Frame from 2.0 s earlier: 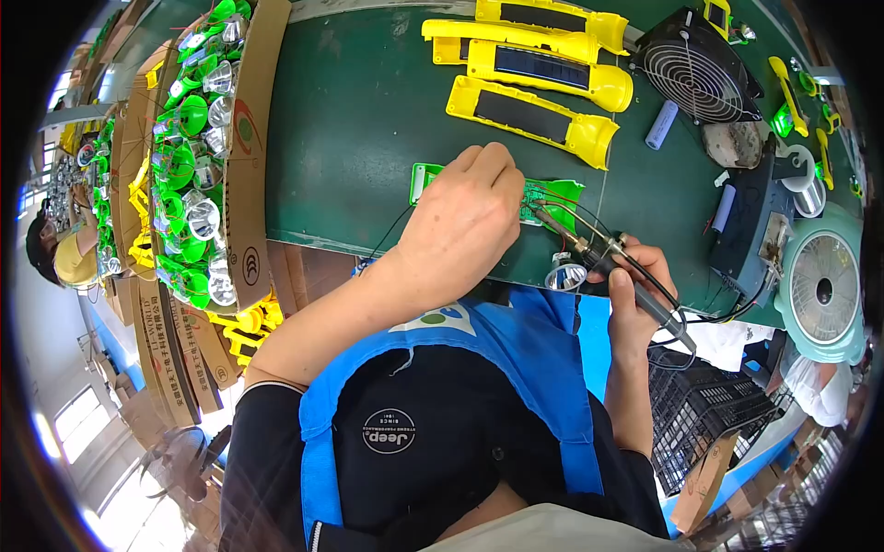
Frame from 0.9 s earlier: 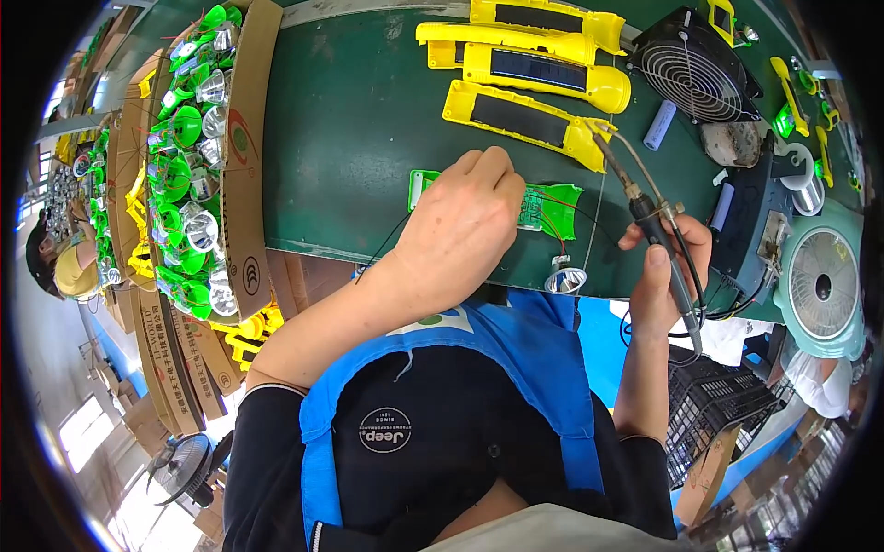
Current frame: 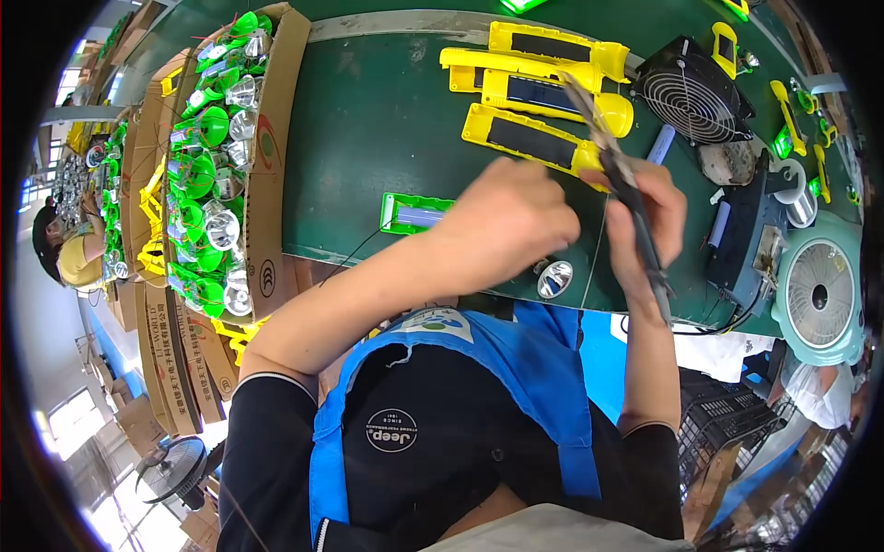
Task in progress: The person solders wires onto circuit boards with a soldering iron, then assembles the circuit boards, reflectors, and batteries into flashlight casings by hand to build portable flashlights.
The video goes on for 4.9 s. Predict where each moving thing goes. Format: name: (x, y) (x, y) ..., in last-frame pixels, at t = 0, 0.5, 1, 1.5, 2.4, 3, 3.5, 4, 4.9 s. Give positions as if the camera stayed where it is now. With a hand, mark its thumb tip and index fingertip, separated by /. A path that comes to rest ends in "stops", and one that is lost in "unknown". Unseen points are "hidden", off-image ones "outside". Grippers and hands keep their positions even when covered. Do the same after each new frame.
soldering iron: (624, 186) (626, 211) (608, 204) (617, 212) (645, 200) (660, 211) (652, 226) (653, 231) (656, 239)
green flashlight half with circuit board and reflector: (449, 217) (449, 217) (449, 217) (449, 217) (449, 217) (521, 226) (530, 244) stops
yellow flashlight half with solar panel: (532, 142) (543, 186) (543, 187) (546, 188) (557, 188) (563, 195) (568, 196) stops
left hand: (551, 240)/(550, 230) (486, 155)/(484, 153) (494, 158)/(490, 160) (491, 156)/(486, 157) (499, 214)/(505, 207) (545, 200)/(549, 196) (545, 192)/(545, 193) (538, 195)/(543, 190) (540, 197)/(543, 193)
right hand: (595, 199)/(621, 170) (622, 206)/(623, 196) (603, 191)/(602, 190) (621, 206)/(619, 196) (649, 214)/(657, 196) (676, 221)/(664, 202) (656, 217)/(650, 211) (657, 225)/(652, 216) (663, 234)/(656, 225)

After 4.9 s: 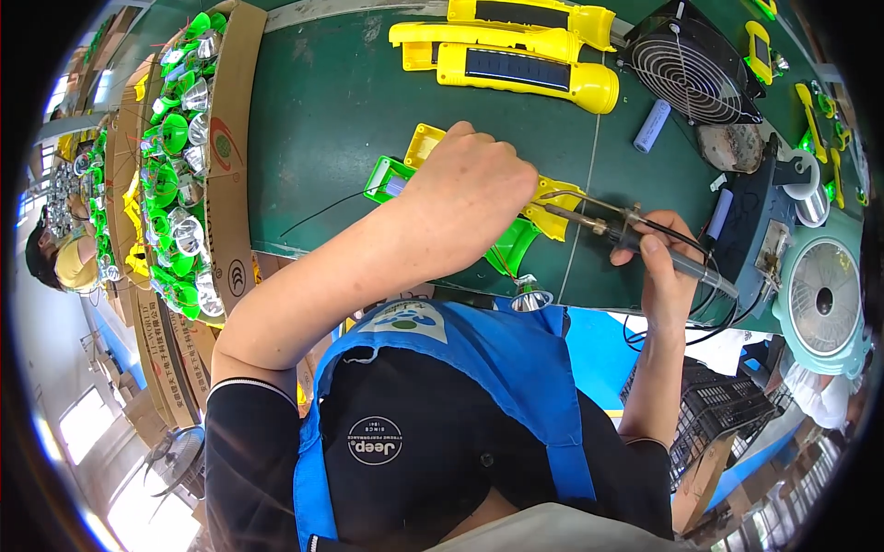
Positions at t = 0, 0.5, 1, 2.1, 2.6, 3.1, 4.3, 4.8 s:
soldering iron: (635, 240) (628, 226) (594, 224) (616, 227) (617, 242) (623, 231) (605, 233) (605, 230)
yellow flashlight half with solar panel: (532, 197) (531, 195) (532, 195) (536, 217) (527, 217) (531, 205) (527, 206) (525, 201)
left hand: (495, 193)/(501, 188) (495, 193)/(498, 186) (499, 194)/(499, 188) (508, 208)/(504, 198) (514, 206)/(501, 197) (511, 203)/(501, 197) (510, 205)/(497, 191) (511, 197)/(493, 186)
right hand: (644, 236)/(637, 223) (630, 253)/(643, 218) (581, 249)/(606, 217) (619, 245)/(625, 214) (614, 255)/(623, 225) (623, 246)/(629, 218) (592, 244)/(613, 218) (593, 247)/(614, 217)

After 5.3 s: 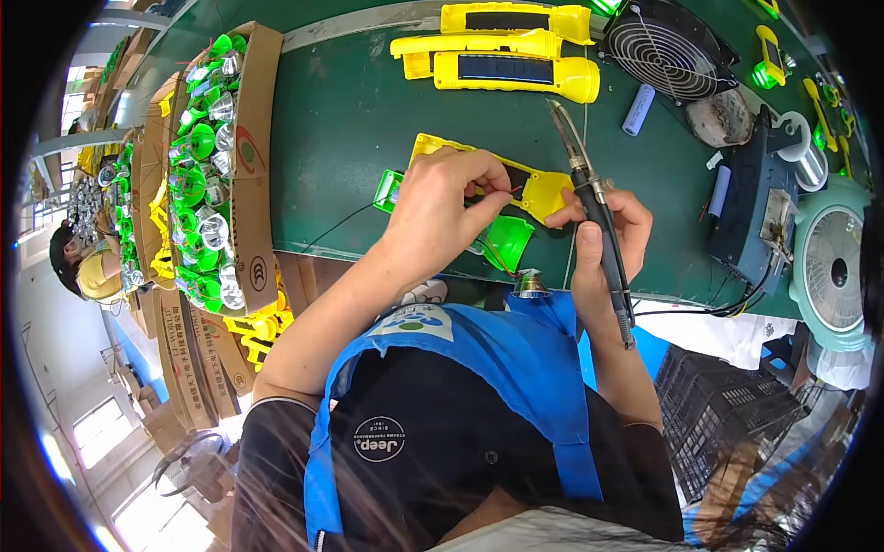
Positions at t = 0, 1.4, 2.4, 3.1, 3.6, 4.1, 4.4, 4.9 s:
soldering iron: (594, 207) (613, 210) (617, 188) (607, 232) (595, 214) (604, 221) (602, 228) (586, 236)
yellow flashlight half with solar panel: (508, 178) (523, 190) (518, 179) (527, 201) (521, 183) (476, 175) stops
left hand: (500, 201)/(494, 186) (491, 192)/(497, 184) (495, 173)/(491, 171) (510, 204)/(506, 199) (508, 179)/(502, 179) (441, 237)/(441, 226) (363, 251)/(373, 224) (385, 258)/(391, 241)
right hand: (583, 223)/(604, 195) (612, 201)/(612, 193) (627, 195)/(629, 179) (589, 245)/(613, 223) (581, 225)/(604, 201) (593, 232)/(615, 207) (614, 252)/(618, 221) (609, 250)/(600, 224)

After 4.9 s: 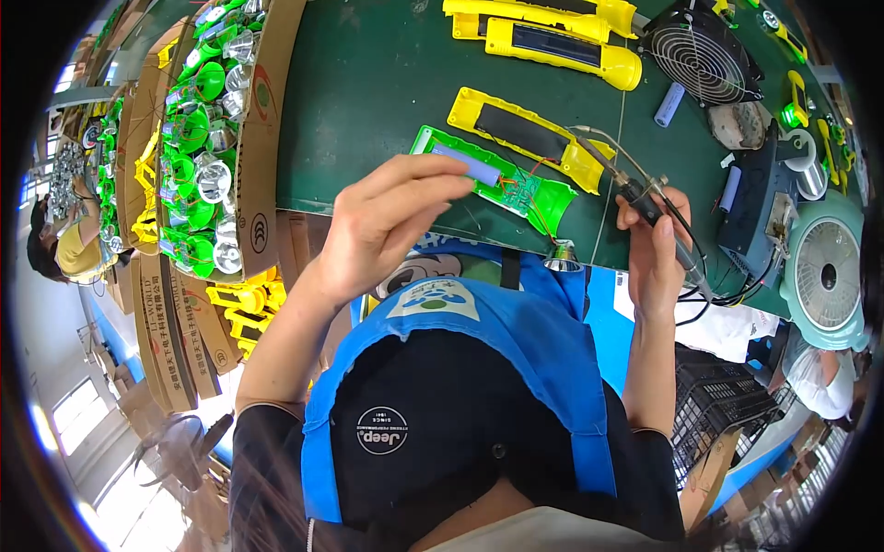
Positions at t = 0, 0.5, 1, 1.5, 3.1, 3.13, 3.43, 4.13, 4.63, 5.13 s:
soldering iron: (645, 207) (634, 218) (620, 226) (697, 212) (698, 238) (698, 235) (710, 220) (690, 225) (682, 261) (683, 255)
green flashlight half with circuit board and reflector: (497, 179) (522, 186) (515, 191) (590, 146) (419, 181) (412, 172) outside outside stops
yellow flashlight half with solar panel: (528, 137) (528, 137) (528, 137) (528, 137) (397, 111) (395, 102) outside outside stops
yellow flashlight half with solar panel: (471, 26) (471, 26) (471, 26) (471, 26) (471, 26) (471, 26) (471, 26) (471, 26) (435, 47) outside
yellow flashlight half with solar panel: (528, 14) (528, 14) (528, 14) (528, 14) (528, 14) (528, 14) (528, 14) outside (394, 6) (394, 6)
left hand: (444, 206)/(457, 186) (498, 191)/(501, 187) (494, 192)/(498, 185) (549, 153)/(547, 146) (306, 116)/(387, 64) (299, 111)/(380, 52) outside (426, 2)/outside (352, 57)/(345, 43) (323, 17)/(316, 5)
right hand: (670, 220)/(654, 198) (639, 204)/(632, 201) (616, 217)/(618, 209) (685, 212)/(684, 199) (727, 254)/(706, 223) (729, 254)/(706, 225) (736, 238)/(714, 217) (719, 249)/(698, 221) (707, 277)/(694, 262) (708, 278)/(698, 252)

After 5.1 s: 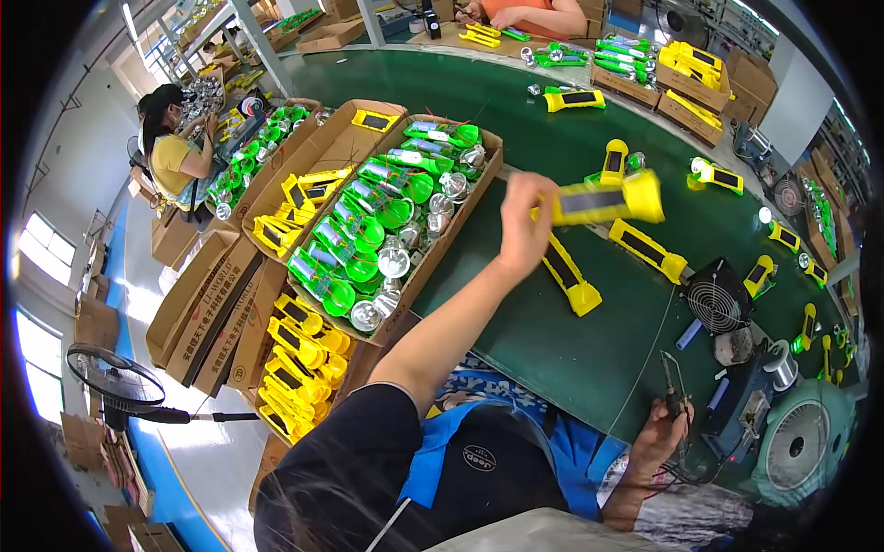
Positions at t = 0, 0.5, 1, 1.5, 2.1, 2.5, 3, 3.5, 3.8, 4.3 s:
soldering iron: (674, 403) (640, 350) (651, 350) (657, 334) (707, 332) (669, 415) (658, 401) (654, 398) (658, 400) (676, 380)
yellow flashlight half with solar panel: (598, 203) (593, 372) (609, 369) (615, 338) (626, 305) stops
green flashlight half with circuit board and reflector: hidden hidden hidden (454, 123) (599, 360) (631, 349) stops
left hand: (555, 205)/(561, 200) (508, 218)/(510, 210) (426, 123)/(443, 102) (427, 120)/(439, 106) (573, 353)/(591, 338) (625, 348)/(640, 337) (620, 344)/(626, 341) stops
right hand: (688, 416)/(683, 402) (638, 359)/(649, 344) (645, 354)/(658, 344) (653, 328)/(662, 320) (710, 343)/(712, 333) (683, 422)/(677, 414) (663, 400)/(664, 398) (656, 397)/(661, 396) (660, 400)/(666, 398) (674, 383)/(683, 379)

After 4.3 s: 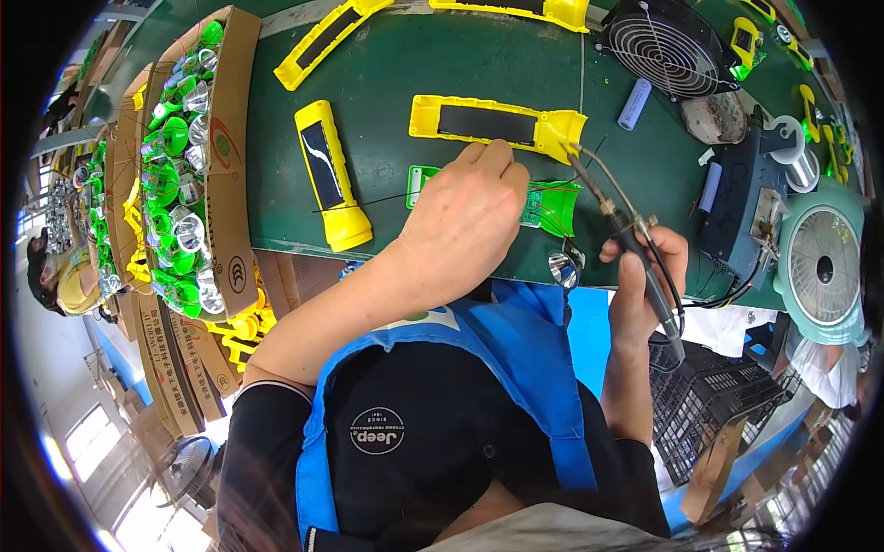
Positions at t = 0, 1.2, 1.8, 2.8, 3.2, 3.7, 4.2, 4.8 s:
soldering iron: (628, 241) (608, 275) (616, 207) (590, 178) (607, 207) (596, 195) (607, 204) (614, 206)
yellow flashlight half with solar panel: (495, 124) (495, 124) (495, 124) (522, 157) (531, 172) stops
green flashlight half with circuit board and reflector: (525, 203) (501, 213) (500, 204) (415, 199) stops
left hand: (501, 201)/(501, 196) (481, 208)/(476, 203) (478, 203)/(478, 199) (440, 149)/(439, 149) (471, 138)/(468, 135) (472, 132)/(468, 131) (467, 133)/(465, 134) (460, 117)/(468, 109)
right hand: (625, 252)/(643, 234) (610, 276)/(616, 261) (612, 222)/(629, 199) (567, 181)/(588, 157) (607, 196)/(604, 188) (591, 184)/(590, 179) (611, 192)/(608, 184) (622, 209)/(623, 191)

